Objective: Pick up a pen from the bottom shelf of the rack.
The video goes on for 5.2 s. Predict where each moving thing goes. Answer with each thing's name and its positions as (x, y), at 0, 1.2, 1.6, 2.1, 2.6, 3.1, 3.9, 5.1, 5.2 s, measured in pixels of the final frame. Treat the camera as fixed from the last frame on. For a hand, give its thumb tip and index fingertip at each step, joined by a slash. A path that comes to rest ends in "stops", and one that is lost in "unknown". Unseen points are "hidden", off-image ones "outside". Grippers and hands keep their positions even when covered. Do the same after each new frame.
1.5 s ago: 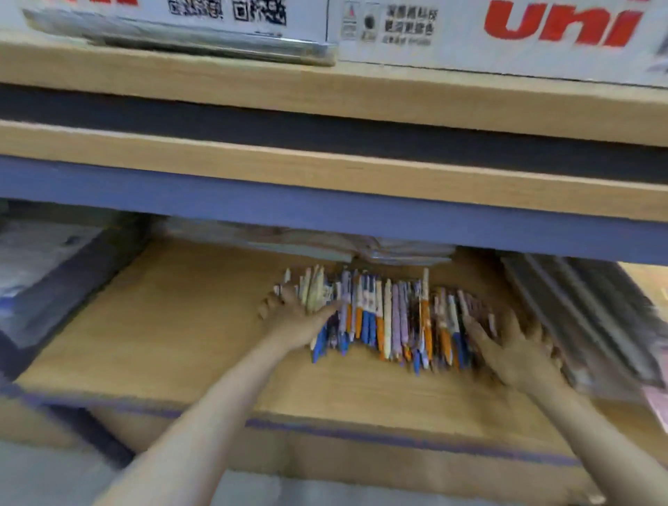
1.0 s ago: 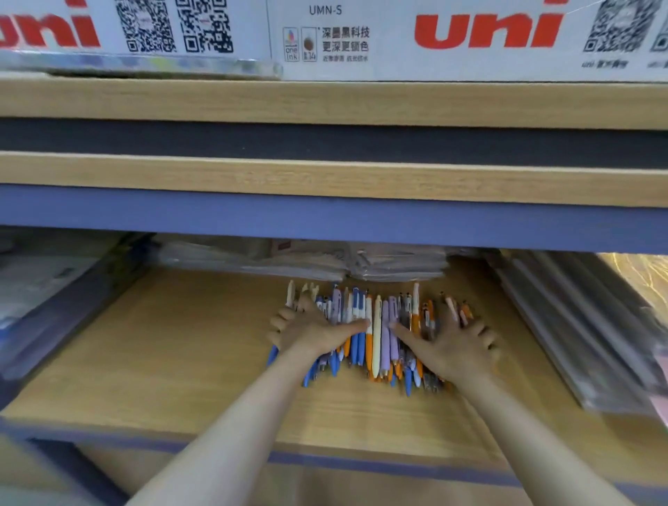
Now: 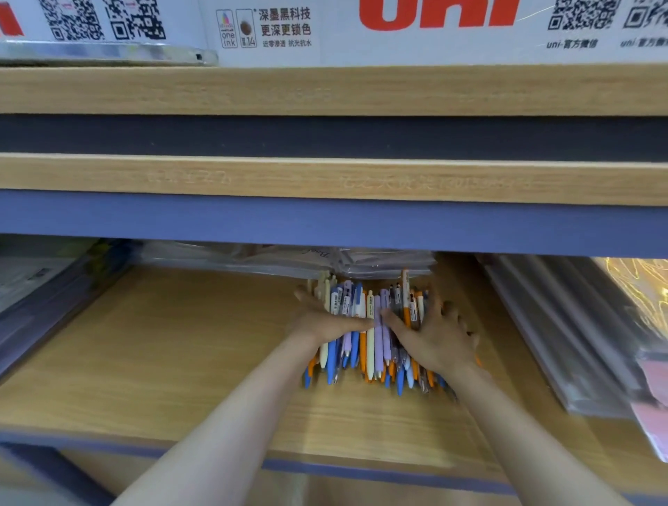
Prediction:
bunch of assorted pens: (350, 329) (358, 323) (351, 322) (348, 323) (338, 322) (320, 317) (282, 302) hidden hidden
pile of loose pens: (413, 339) (420, 332) (460, 335) (455, 337) (455, 337) (455, 337) (455, 337) hidden hidden
blue and white pen: hidden (359, 397) (359, 397) (365, 395) (376, 311) (351, 309) (318, 297) hidden hidden
left hand: (373, 323)/(298, 284) (382, 316)/(310, 285) (374, 325)/(318, 289) (370, 323)/(308, 287) (366, 327)/(308, 300) (340, 327)/(345, 331) (312, 315)/(283, 277) unknown
right hand: (384, 306)/(432, 284) (407, 305)/(445, 288) (389, 313)/(387, 299) (351, 384)/(368, 402) (368, 298)/(389, 315) (350, 298)/(351, 312) (313, 299)/(298, 290) unknown

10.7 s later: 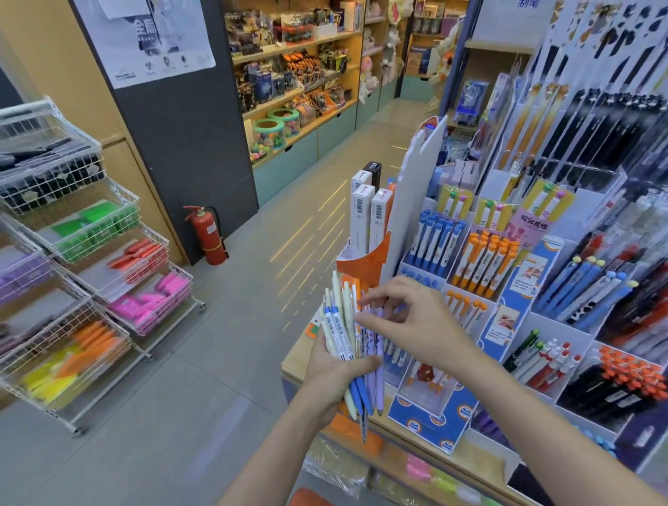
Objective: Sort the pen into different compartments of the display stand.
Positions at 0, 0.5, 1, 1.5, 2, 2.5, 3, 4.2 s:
bunch of assorted pens: (354, 346) (353, 349) (369, 359) (386, 363) (414, 358) (410, 352) (412, 355) (425, 357)
orange and white pen: hidden (357, 320) (377, 328) (479, 280) (482, 321) (478, 319) (476, 323) hidden
left hand: (382, 364)/(357, 325) (381, 370)/(363, 331) (394, 386)/(376, 344) (415, 386)/(393, 348) (443, 380)/(420, 342) (437, 374)/(416, 337) (441, 375)/(419, 338) (455, 385)/(437, 344)
right hand: (356, 315)/(358, 300) (368, 330)/(367, 329) (376, 283)/(371, 287) (500, 247)/(497, 252) (489, 305)/(489, 304) (482, 304)/(483, 305) (480, 311)/(484, 309) (439, 302)/(436, 297)

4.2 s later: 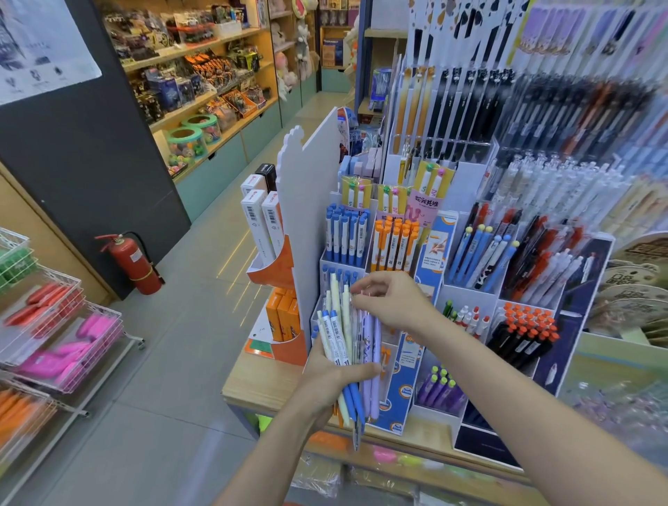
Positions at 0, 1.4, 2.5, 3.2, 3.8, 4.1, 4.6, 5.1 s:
bunch of assorted pens: (349, 353) (360, 364) (337, 356) (335, 352) (341, 342) (357, 344) (365, 349) (363, 349)
orange and white pen: (354, 334) (366, 318) (397, 298) (393, 307) (394, 303) hidden hidden hidden
left hand: (378, 375)/(360, 337) (384, 389)/(377, 358) (363, 371)/(345, 341) (357, 369)/(342, 337) (364, 363)/(354, 329) (371, 372)/(371, 343) (385, 382)/(379, 347) (383, 380)/(375, 343)
right hand: (351, 296)/(349, 291) (362, 283)/(365, 284) (407, 270)/(412, 271) (387, 299)/(396, 294) (389, 282)/(393, 279) (375, 268)/(370, 275) (377, 302)/(379, 297) (375, 295)/(374, 286)

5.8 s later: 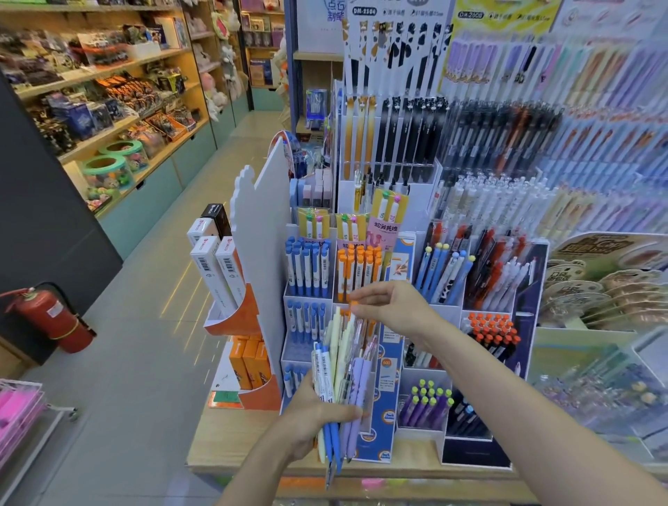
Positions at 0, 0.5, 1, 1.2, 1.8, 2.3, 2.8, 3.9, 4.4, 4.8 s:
bunch of assorted pens: (339, 390) (323, 390) (314, 400) (316, 401) (317, 395) (316, 395) (317, 395) (316, 395) (323, 390) (334, 389)
orange and white pen: (350, 339) (378, 296) (362, 331) (362, 331) (362, 332) (359, 332) (358, 331) (370, 331) hidden hidden
left hand: (361, 423)/(349, 381) (345, 416)/(332, 378) (343, 425)/(327, 388) (344, 427)/(328, 389) (343, 422)/(329, 383) (341, 421)/(328, 383) (342, 423)/(328, 384) (346, 423)/(330, 384) (345, 412)/(334, 379) (361, 406)/(339, 359)
right hand: (351, 307)/(348, 295) (396, 274)/(389, 266) (365, 318)/(356, 314) (367, 321)/(358, 320) (359, 335)/(363, 335) (362, 318)/(361, 316) (361, 317)/(355, 319) (365, 331)/(369, 299) (362, 326)/(359, 314) (318, 359)/(327, 345)

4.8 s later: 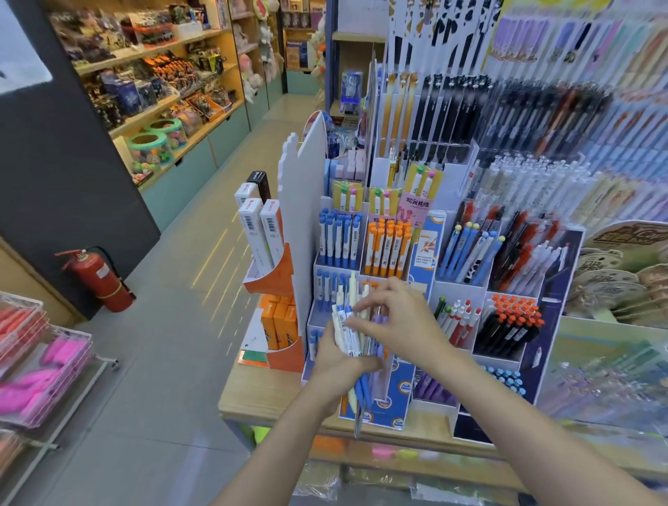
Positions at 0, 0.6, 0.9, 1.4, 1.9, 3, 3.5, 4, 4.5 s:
bunch of assorted pens: (357, 349) (346, 360) (346, 367) (311, 386) (287, 379) (284, 370) (279, 379) (286, 386) (276, 383)
blue and white pen: (352, 349) (341, 358) (353, 320) (361, 309) (333, 297) hidden hidden hidden hidden
blue and white pen: hidden hidden hidden hidden hidden (276, 369) (272, 382) (280, 357) (333, 287)
left hand: (381, 367)/(363, 324) (370, 381)/(354, 332) (372, 385)/(354, 343) (336, 403)/(314, 362) (314, 392)/(289, 356) (311, 391)/(284, 348) (309, 397)/(282, 352) (313, 403)/(289, 360) (305, 398)/(277, 356)
right hand: (346, 318)/(354, 307) (329, 313)/(340, 327) (362, 270)/(359, 287) (369, 288)/(372, 288) (336, 288)/(333, 281) (283, 318)/(288, 317) (249, 348)/(256, 334) (271, 318)/(274, 311) (333, 274)/(331, 266)

